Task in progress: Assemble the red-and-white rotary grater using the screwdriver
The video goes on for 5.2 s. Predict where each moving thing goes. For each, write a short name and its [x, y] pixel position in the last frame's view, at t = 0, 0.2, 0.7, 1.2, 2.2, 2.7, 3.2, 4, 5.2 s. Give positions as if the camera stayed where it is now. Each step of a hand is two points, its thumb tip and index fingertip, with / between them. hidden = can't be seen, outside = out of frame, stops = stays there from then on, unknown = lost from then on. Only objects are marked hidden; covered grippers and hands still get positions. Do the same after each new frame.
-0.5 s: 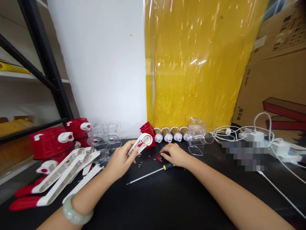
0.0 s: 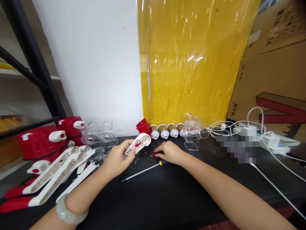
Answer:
white crank handle with red knob: [137, 145] [137, 146] [139, 148] [138, 145] [135, 142] [121, 143] [125, 146] [125, 140] [101, 130]
flat white handle cover: [79, 180] [79, 180] [79, 180] [79, 180] [79, 180] [79, 180] [79, 180] [79, 180] [92, 173]
small red plastic latch: [156, 155] [156, 155] [156, 157] [155, 143] [157, 151] [159, 155] [160, 156] [158, 153] [158, 153]
left hand: [134, 149]/[137, 143] [136, 150]/[138, 144] [137, 151]/[140, 146] [136, 150]/[138, 145] [140, 152]/[133, 142] [119, 134]/[131, 136] [125, 137]/[135, 139] [135, 144]/[124, 139] [104, 128]/[106, 132]
right hand: [157, 155]/[153, 153] [158, 155]/[151, 155] [158, 154]/[153, 155] [157, 144]/[153, 142] [159, 151]/[158, 150] [160, 152]/[157, 152] [161, 151]/[157, 151] [161, 149]/[159, 149] [111, 161]/[106, 163]

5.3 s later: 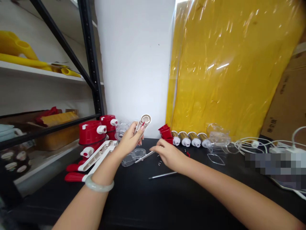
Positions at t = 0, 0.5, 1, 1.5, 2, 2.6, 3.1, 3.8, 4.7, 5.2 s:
white crank handle with red knob: [142, 127] [169, 136] [173, 139] [174, 144] [173, 143] [174, 143] [176, 144] [178, 144] [179, 147] [178, 153]
flat white handle cover: [144, 157] [187, 138] [189, 141] [191, 147] [191, 147] [192, 147] [195, 147] [197, 148] [194, 150] [191, 156]
left hand: [145, 127]/[144, 130] [181, 143]/[174, 133] [178, 147]/[176, 138] [182, 155]/[175, 141] [180, 154]/[173, 141] [179, 153]/[173, 140] [180, 154]/[174, 140] [182, 155]/[176, 141] [184, 155]/[182, 151] [186, 154]/[182, 153]
right hand: [157, 151]/[149, 151] [178, 137]/[180, 134] [175, 146]/[179, 138] [177, 151]/[179, 142] [179, 150]/[181, 140] [180, 150]/[180, 141] [183, 149]/[185, 133] [186, 145]/[185, 136] [185, 144]/[183, 133] [186, 146]/[185, 135]

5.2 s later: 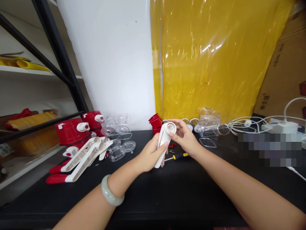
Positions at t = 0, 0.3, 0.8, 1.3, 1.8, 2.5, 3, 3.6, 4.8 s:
white crank handle with red knob: [162, 143] [161, 143] [166, 135] [167, 135] [167, 134] [166, 135] [164, 135] [162, 134] [152, 138]
flat white handle cover: [164, 146] [163, 146] [168, 136] [169, 136] [168, 136] [167, 136] [166, 136] [164, 136] [155, 141]
left hand: [169, 143]/[167, 142] [170, 141]/[166, 141] [174, 148]/[170, 145] [170, 145]/[168, 146] [167, 141]/[163, 148] [167, 143]/[166, 143] [167, 142]/[163, 145] [168, 142]/[164, 144] [156, 144]/[155, 141]
right hand: [168, 134]/[169, 123] [168, 134]/[168, 124] [175, 124]/[176, 118] [166, 137]/[173, 124] [166, 135]/[173, 122] [169, 131]/[171, 122] [167, 133]/[170, 123] [167, 133]/[166, 124] [173, 144]/[171, 144]

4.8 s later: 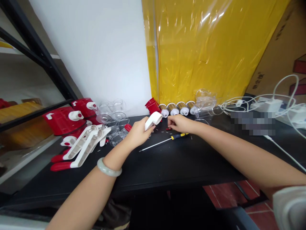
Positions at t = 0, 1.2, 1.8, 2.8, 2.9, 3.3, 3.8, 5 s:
white crank handle with red knob: [150, 123] [154, 126] [140, 117] [133, 116] [132, 116] [133, 116] stops
flat white handle cover: [153, 125] [155, 130] [142, 120] [134, 118] stops
black and yellow screwdriver: [170, 139] [170, 139] [171, 136] [178, 124] stops
small silver screw: hidden [166, 133] hidden [146, 120] [146, 121] [146, 121] [146, 121] [146, 124]
left hand: [154, 127]/[153, 125] [168, 134]/[163, 132] [148, 126]/[145, 124] [145, 118]/[141, 117] [145, 119]/[141, 117] [145, 119]/[141, 118] [146, 120]/[142, 119] [145, 121]/[143, 120]
right hand: [170, 126]/[168, 127] [166, 135]/[167, 136] [176, 137]/[176, 135] [184, 127]/[183, 123] stops

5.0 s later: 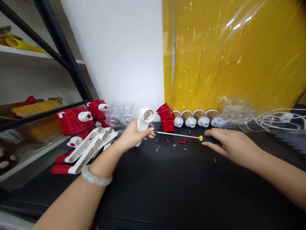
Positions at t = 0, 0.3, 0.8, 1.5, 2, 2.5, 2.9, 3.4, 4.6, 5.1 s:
black and yellow screwdriver: [196, 137] [196, 138] [195, 138] [195, 139] [196, 131] [197, 132] [195, 132] [191, 127] [194, 123] [195, 122]
small silver screw: [155, 132] [155, 133] [155, 133] [156, 133] [156, 121] [158, 122] [158, 122] [151, 119] hidden hidden
left hand: [155, 129]/[152, 128] [155, 130]/[152, 128] [156, 131]/[153, 129] [157, 130]/[153, 129] [150, 125]/[146, 127] [152, 127]/[148, 128] [151, 128]/[147, 129] [148, 128]/[145, 127] stops
right hand: [205, 143]/[203, 138] [205, 143]/[203, 138] [204, 144]/[202, 138] [204, 144]/[204, 139] [209, 137]/[205, 132] [207, 137]/[205, 132] [206, 139]/[203, 134] [214, 130]/[211, 126] [226, 120]/[219, 121] [229, 123]/[226, 116]

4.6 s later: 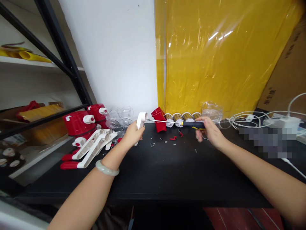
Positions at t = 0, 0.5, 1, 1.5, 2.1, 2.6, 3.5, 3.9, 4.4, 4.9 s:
left hand: [143, 128]/[143, 127] [144, 130]/[143, 128] [144, 130]/[144, 128] [145, 130]/[144, 129] [145, 130]/[145, 129] [144, 127]/[144, 128] [147, 132]/[145, 132] [147, 133]/[146, 133] [147, 131]/[143, 134] [145, 130]/[142, 133]
right hand: [200, 120]/[197, 121] [201, 122]/[201, 118] [199, 121]/[199, 122] [200, 122]/[199, 119] [199, 119]/[198, 126] [199, 123]/[196, 127] [205, 120]/[202, 117] [207, 119]/[204, 116] [199, 124]/[201, 120] [197, 124]/[197, 128]

